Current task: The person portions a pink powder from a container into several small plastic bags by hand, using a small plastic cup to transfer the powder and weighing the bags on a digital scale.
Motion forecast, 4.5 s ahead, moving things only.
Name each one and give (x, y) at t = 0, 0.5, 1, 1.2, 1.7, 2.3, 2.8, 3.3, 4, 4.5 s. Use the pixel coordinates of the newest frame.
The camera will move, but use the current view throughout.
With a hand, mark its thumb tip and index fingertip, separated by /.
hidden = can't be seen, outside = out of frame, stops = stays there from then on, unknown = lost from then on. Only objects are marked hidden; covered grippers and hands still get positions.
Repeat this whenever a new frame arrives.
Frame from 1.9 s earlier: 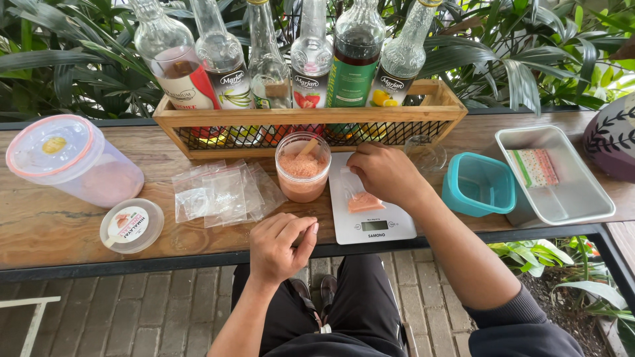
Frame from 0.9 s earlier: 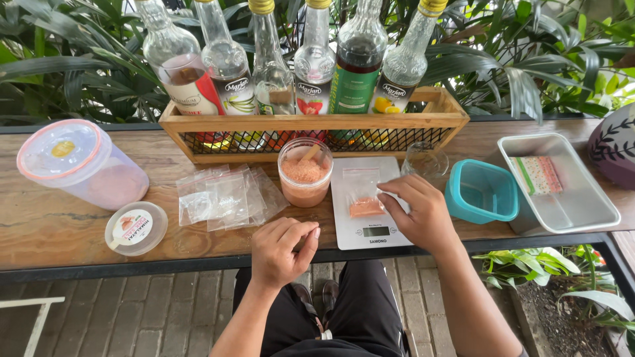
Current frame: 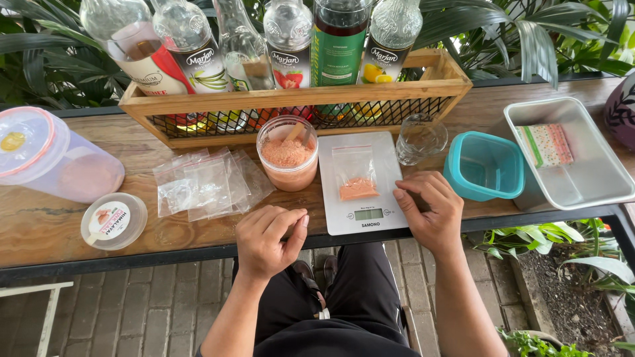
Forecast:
small clear zip bag: (354, 174) (354, 174) (354, 174) (354, 174) (355, 174) (351, 184) (327, 202) (301, 213) (303, 207) (298, 212)
left hand: (305, 215)/(304, 215) (303, 214)/(304, 215) (303, 214)/(302, 214) (301, 215)/(301, 216) (299, 216)/(299, 216) (300, 216)/(300, 216) (298, 217)/(298, 213) (305, 198)/(306, 186) (309, 196)/(298, 194) (313, 209)/(295, 200)
right hand: (396, 187)/(398, 187) (395, 187)/(397, 187) (366, 158)/(356, 142) (358, 157)/(350, 143) (356, 156)/(359, 149) (364, 162)/(367, 163) (340, 185)/(345, 189) (315, 198)/(310, 201) (312, 210)/(316, 187) (307, 214)/(309, 209)

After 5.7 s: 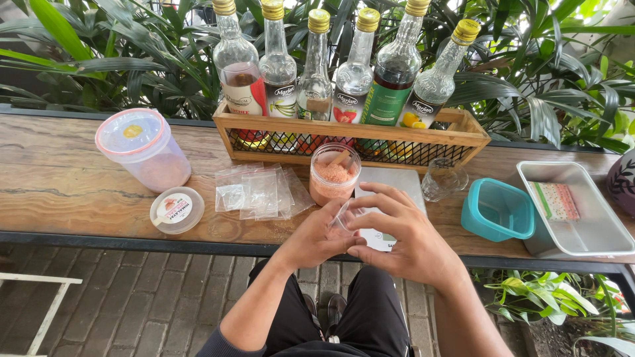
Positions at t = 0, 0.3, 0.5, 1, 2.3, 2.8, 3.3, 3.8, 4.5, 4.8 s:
small clear zip bag: (349, 215) (342, 209) (351, 204) (354, 216) (371, 153) (355, 148) (346, 144) (341, 142) (346, 151) (345, 153)
left hand: (364, 239)/(363, 211) (357, 221)/(355, 195) (362, 221)/(366, 189) (368, 240)/(370, 191) (275, 201)/(265, 184) (275, 200)/(264, 185) stops
right hand: (348, 246)/(344, 233) (394, 208)/(397, 192) (368, 226)/(361, 212) (371, 227)/(366, 198) (378, 145)/(382, 155) (361, 133)/(362, 149) (352, 131)/(355, 139) (347, 124)/(352, 138) (351, 133)/(357, 142) (352, 139)/(355, 145)

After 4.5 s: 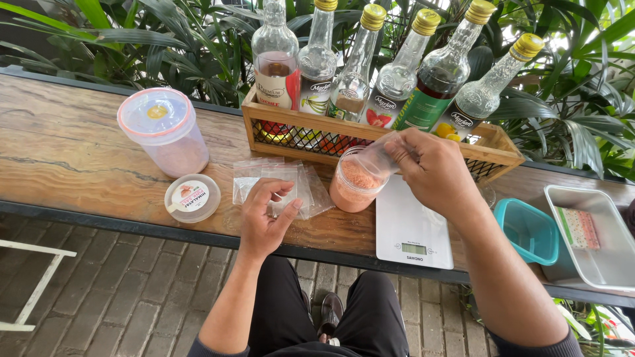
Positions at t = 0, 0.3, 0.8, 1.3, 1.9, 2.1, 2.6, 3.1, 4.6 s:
small clear zip bag: (382, 157) (379, 159) (380, 161) (386, 158) (387, 155) (386, 157) (388, 156) (381, 165) (286, 187)
left hand: (298, 197)/(291, 186) (299, 198)/(292, 187) (299, 198)/(292, 187) (298, 198)/(292, 187) (299, 198)/(292, 187) (299, 197)/(292, 187) (299, 198)/(292, 188) (300, 199)/(293, 188) (266, 193)/(265, 182)
right hand: (390, 139)/(393, 148) (390, 145)/(391, 152) (395, 150)/(394, 155) (403, 147)/(398, 150) (406, 147)/(402, 147) (405, 150)/(399, 150) (407, 151)/(402, 150) (394, 177)/(395, 172) (325, 224)/(324, 214)

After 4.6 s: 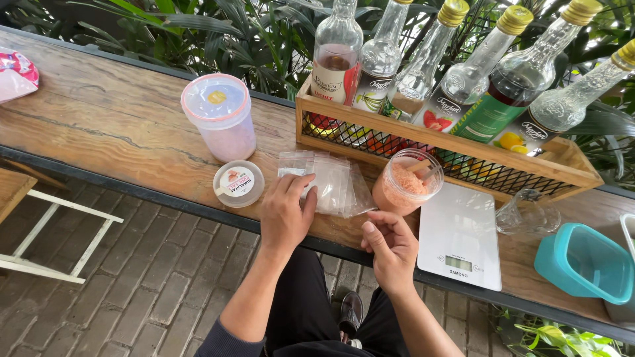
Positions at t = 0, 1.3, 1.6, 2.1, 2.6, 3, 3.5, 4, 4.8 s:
small clear zip bag: (333, 185) (333, 185) (333, 185) (333, 185) (333, 185) (333, 185) (331, 181) (338, 175) (364, 206)
left hand: (313, 186)/(314, 176) (326, 196)/(320, 201) (325, 195)/(324, 197) (326, 185)/(317, 172) (343, 181)/(329, 163) (330, 172)/(308, 156) (327, 168)/(319, 168) (333, 160)/(335, 161) (355, 191)/(346, 198)
right hand: (369, 225)/(369, 215) (413, 252)/(419, 235) (438, 242)/(445, 226) (423, 205)/(426, 196) (422, 208)/(427, 198) (423, 206)/(427, 197) (420, 205)/(425, 196) (419, 209)/(426, 194) (404, 221)/(407, 194)

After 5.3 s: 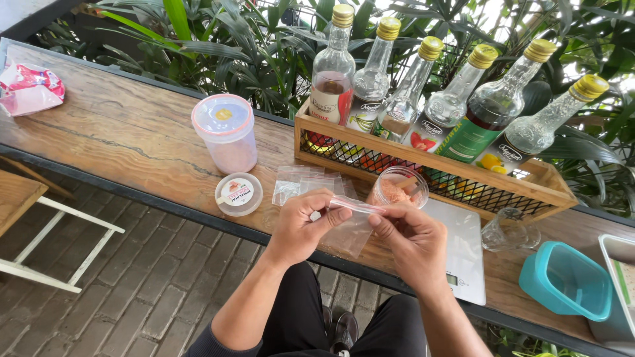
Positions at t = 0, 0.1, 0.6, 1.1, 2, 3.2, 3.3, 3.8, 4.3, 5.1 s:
small clear zip bag: (349, 226) (350, 226) (344, 237) (355, 222) (365, 228) (358, 213) (351, 208) (354, 197) stops
left hand: (348, 211)/(348, 213) (351, 213)/(349, 214) (363, 230)/(357, 222) (363, 233)/(363, 189) (358, 237)/(366, 206) (365, 231)/(358, 195) (361, 223)/(352, 187) (364, 208)/(352, 176) stops
right hand: (367, 216)/(371, 215) (364, 217)/(371, 214) (361, 238)/(361, 237) (365, 229)/(367, 228) (384, 227)/(375, 229) (404, 202)/(404, 194) (429, 184)/(439, 174) (424, 186)/(429, 186) (423, 182)/(427, 183) (412, 190)/(419, 193)

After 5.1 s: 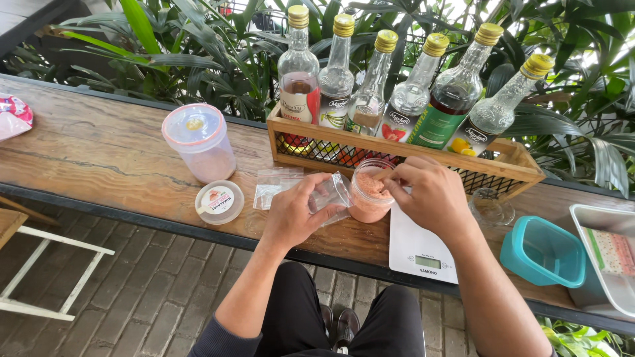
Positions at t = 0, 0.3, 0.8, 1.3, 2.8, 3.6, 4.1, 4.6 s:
small clear zip bag: (328, 193) (330, 193) (330, 194) (333, 193) (341, 190) stops
small spoon: (381, 176) (390, 176) (392, 178) (400, 179) (404, 180) (403, 176) (407, 177) (396, 173)
left hand: (343, 204)/(329, 175) (343, 203)/(328, 175) (343, 206)/(328, 177) (347, 205)/(332, 174) (355, 200)/(342, 171) (356, 201)/(344, 171) stops
right hand: (386, 181)/(392, 183) (407, 166)/(411, 171) (408, 166)/(414, 173) (421, 171)/(420, 178) (423, 172)/(420, 178) (424, 169)/(423, 175) (428, 169)/(426, 176) (417, 165)/(415, 169)

